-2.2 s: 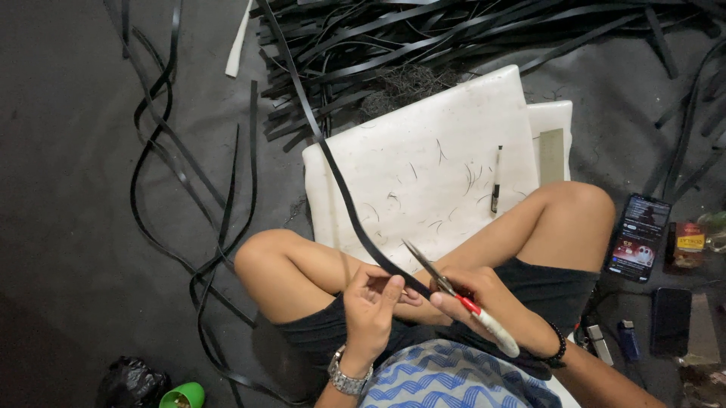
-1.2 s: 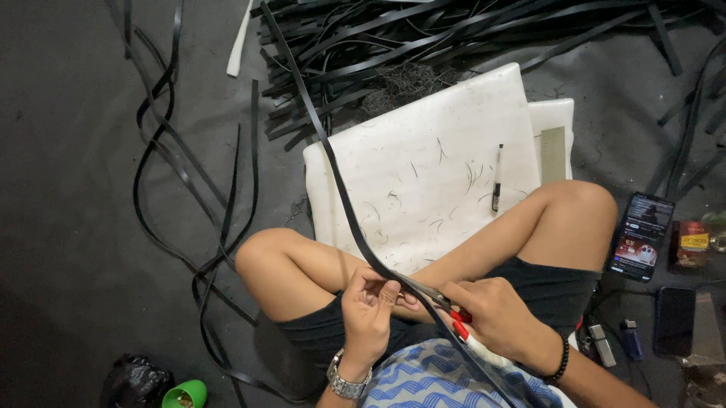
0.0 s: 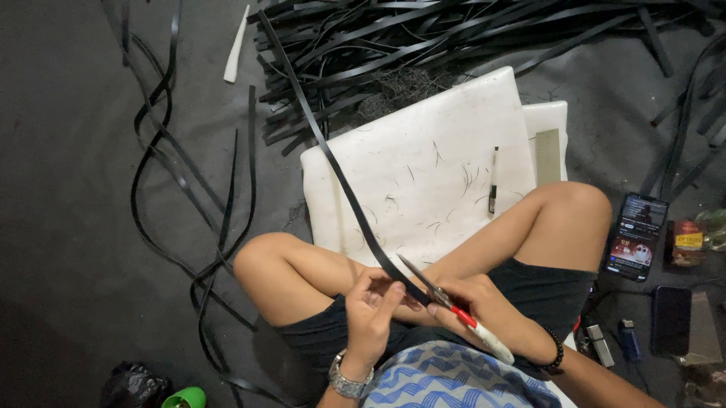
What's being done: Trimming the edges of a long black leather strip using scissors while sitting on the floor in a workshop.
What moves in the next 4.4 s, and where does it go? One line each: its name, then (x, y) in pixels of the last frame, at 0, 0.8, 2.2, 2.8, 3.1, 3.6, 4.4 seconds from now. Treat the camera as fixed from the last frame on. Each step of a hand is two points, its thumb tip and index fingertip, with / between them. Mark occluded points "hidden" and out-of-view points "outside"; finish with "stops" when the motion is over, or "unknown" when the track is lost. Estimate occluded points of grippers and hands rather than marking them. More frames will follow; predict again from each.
long black leather strip: (382, 258) (367, 264) (367, 263) (369, 271) stops
scissors with red and white handles: (455, 309) (445, 315) (454, 315) (449, 316) (448, 315) (447, 315) (472, 311)
left hand: (396, 284)/(395, 276) (386, 283)/(381, 281) (377, 278)/(370, 274) (386, 286)/(378, 285) (386, 286)/(379, 285) (393, 291)/(387, 288) (363, 273)/(357, 268)
right hand: (433, 313)/(437, 313) (432, 320)/(438, 310) (439, 324)/(442, 308) (438, 320)/(441, 307) (436, 317)/(443, 313) (438, 320)/(444, 315) (449, 310)/(458, 314)

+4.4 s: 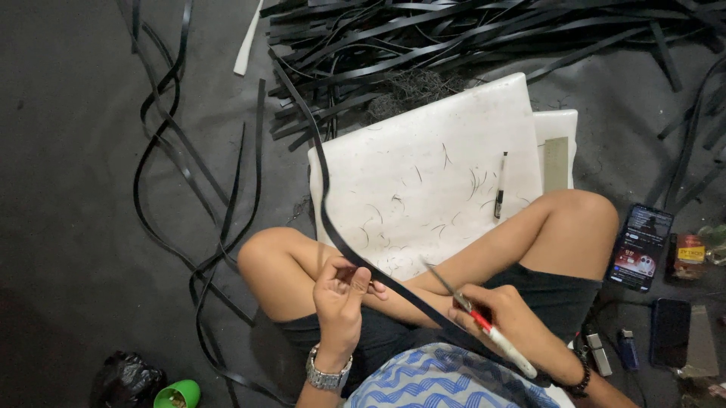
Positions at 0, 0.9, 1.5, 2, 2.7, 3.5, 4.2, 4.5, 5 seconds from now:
long black leather strip: (375, 273) (380, 275) (388, 271) (381, 269) (383, 273) (383, 273) (385, 276) (385, 276) (391, 281)
scissors with red and white handles: (474, 315) (447, 318) (460, 326) (455, 318) (449, 317) (446, 320) (446, 318) (447, 319) (456, 324)
left hand: (367, 273)/(361, 268) (400, 292)/(391, 292) (390, 285)/(385, 274) (381, 274)/(376, 269) (398, 287)/(391, 283) (388, 285)/(383, 280) (398, 291)/(394, 288) (398, 292)/(394, 288) (381, 279)/(384, 268)
right hand: (451, 313)/(460, 318) (435, 324)/(444, 318) (438, 328)/(439, 332) (442, 326)/(441, 306) (434, 318)/(443, 312) (436, 325)/(444, 320) (431, 323)/(440, 317) (437, 325)/(447, 325) (435, 325)/(439, 330)

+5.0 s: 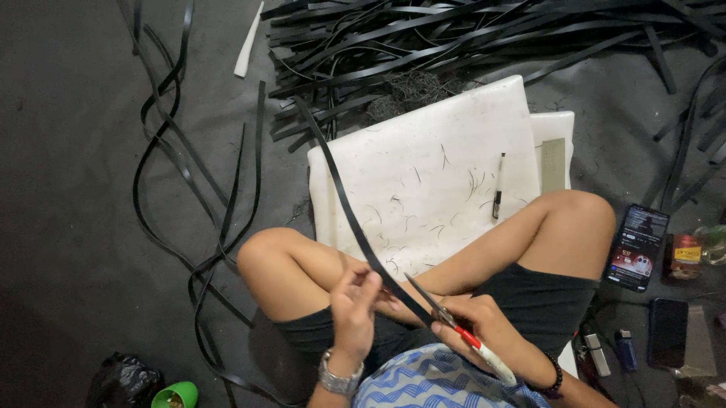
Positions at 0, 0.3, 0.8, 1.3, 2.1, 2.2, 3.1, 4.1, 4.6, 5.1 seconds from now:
scissors with red and white handles: (455, 325) (462, 324) (442, 320) (441, 319) (459, 315) (449, 316) (445, 320) (465, 329) (449, 319) (449, 321)
left hand: (380, 281)/(384, 270) (366, 272)/(362, 267) (385, 288)/(380, 284) (391, 292)/(388, 288) (368, 275)/(363, 268) (374, 277)/(367, 272) (391, 291)/(385, 287) (379, 270)/(385, 271) (383, 279)/(380, 276) (383, 283)/(379, 276)
right hand: (434, 326)/(438, 332) (441, 326)/(449, 325) (429, 319)/(434, 311) (427, 321)/(433, 317) (438, 315)/(449, 315) (436, 322)/(443, 311) (428, 320)/(437, 320) (440, 331)/(447, 335) (431, 322)/(439, 311) (432, 322)/(438, 312)

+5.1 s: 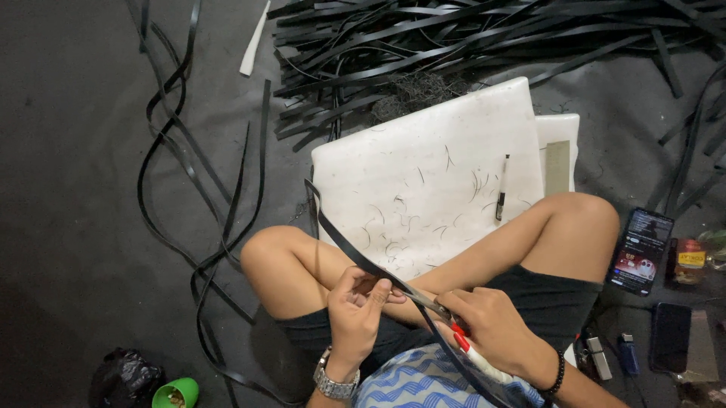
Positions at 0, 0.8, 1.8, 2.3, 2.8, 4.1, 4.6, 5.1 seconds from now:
long black leather strip: (395, 282) (394, 285) (401, 289) (396, 284) (394, 284) (404, 284) (419, 295) (411, 292)
scissors with red and white handles: (453, 323) (450, 321) (456, 331) (454, 327) (445, 321) (463, 319) (485, 354) (474, 322)
left hand: (387, 283)/(383, 277) (399, 293)/(383, 256) (378, 279)/(376, 255) (377, 278)/(369, 258) (383, 284)/(375, 266) (398, 287)/(380, 251) (389, 271)/(389, 254) (373, 268)/(372, 247)
right hand: (435, 323)/(442, 314) (441, 323)/(449, 322) (443, 340)/(439, 330) (436, 330)/(438, 307) (436, 321)/(442, 313) (439, 319)/(439, 318) (478, 367)/(480, 356) (452, 326)/(456, 316)

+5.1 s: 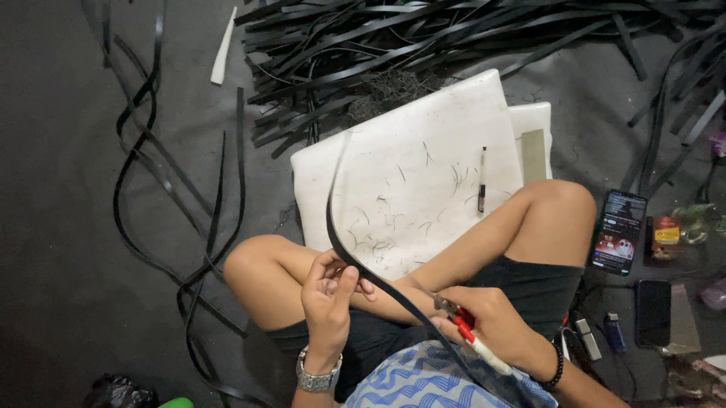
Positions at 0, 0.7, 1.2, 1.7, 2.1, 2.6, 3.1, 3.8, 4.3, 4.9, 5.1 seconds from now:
long black leather strip: (392, 292) (381, 287) (382, 286) (381, 289) (388, 288) (384, 291) (383, 287) (389, 280) (385, 282) stops
scissors with red and white handles: (457, 316) (435, 317) (435, 316) (432, 315) (449, 309) (454, 303) (431, 312) (436, 301) (445, 312) (429, 303) (431, 306)
left hand: (353, 272)/(350, 251) (363, 281)/(356, 265) (373, 287)/(368, 275) (386, 297)/(378, 282) (387, 297)/(381, 281) (346, 271)/(346, 255) (372, 280)/(363, 272) (389, 282)/(379, 270) (343, 258)/(345, 243) (365, 268)/(360, 265) (363, 269)/(360, 267)
right hand: (436, 323)/(439, 312) (422, 318)/(427, 307) (421, 320)/(426, 308) (417, 318)/(423, 304) (424, 307)/(419, 305) (431, 302)/(435, 304) (414, 314)/(420, 302) (425, 304)/(429, 295) (429, 315)/(428, 316) (415, 309)/(420, 297) (417, 307)/(428, 305)

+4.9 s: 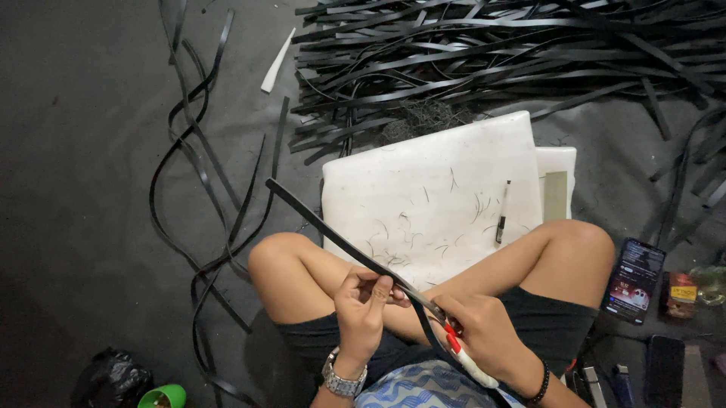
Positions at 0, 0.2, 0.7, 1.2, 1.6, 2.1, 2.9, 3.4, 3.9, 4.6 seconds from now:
long black leather strip: (404, 290) (402, 293) (414, 293) (420, 293) (414, 293) (416, 286) (422, 284) (416, 288) stops
scissors with red and white handles: (446, 323) (447, 326) (451, 323) (465, 323) (465, 317) (456, 314) (467, 306) (460, 309) (455, 310) (463, 317)
left hand: (388, 281)/(382, 278) (386, 281)/(382, 279) (405, 290)/(400, 288) (408, 288)/(405, 286) (381, 267)/(379, 260) (399, 274)/(394, 271) (407, 276)/(403, 272) (380, 265)/(382, 257) (396, 276)/(397, 271) (405, 282)/(405, 274)
right hand: (431, 327)/(437, 316) (434, 326)/(444, 325) (439, 321)/(451, 316) (441, 320)/(443, 322) (450, 320)/(451, 307) (453, 318)/(446, 305) (444, 303)/(441, 303) (456, 314)/(446, 288) (454, 309)/(447, 294) (441, 315)/(434, 313)

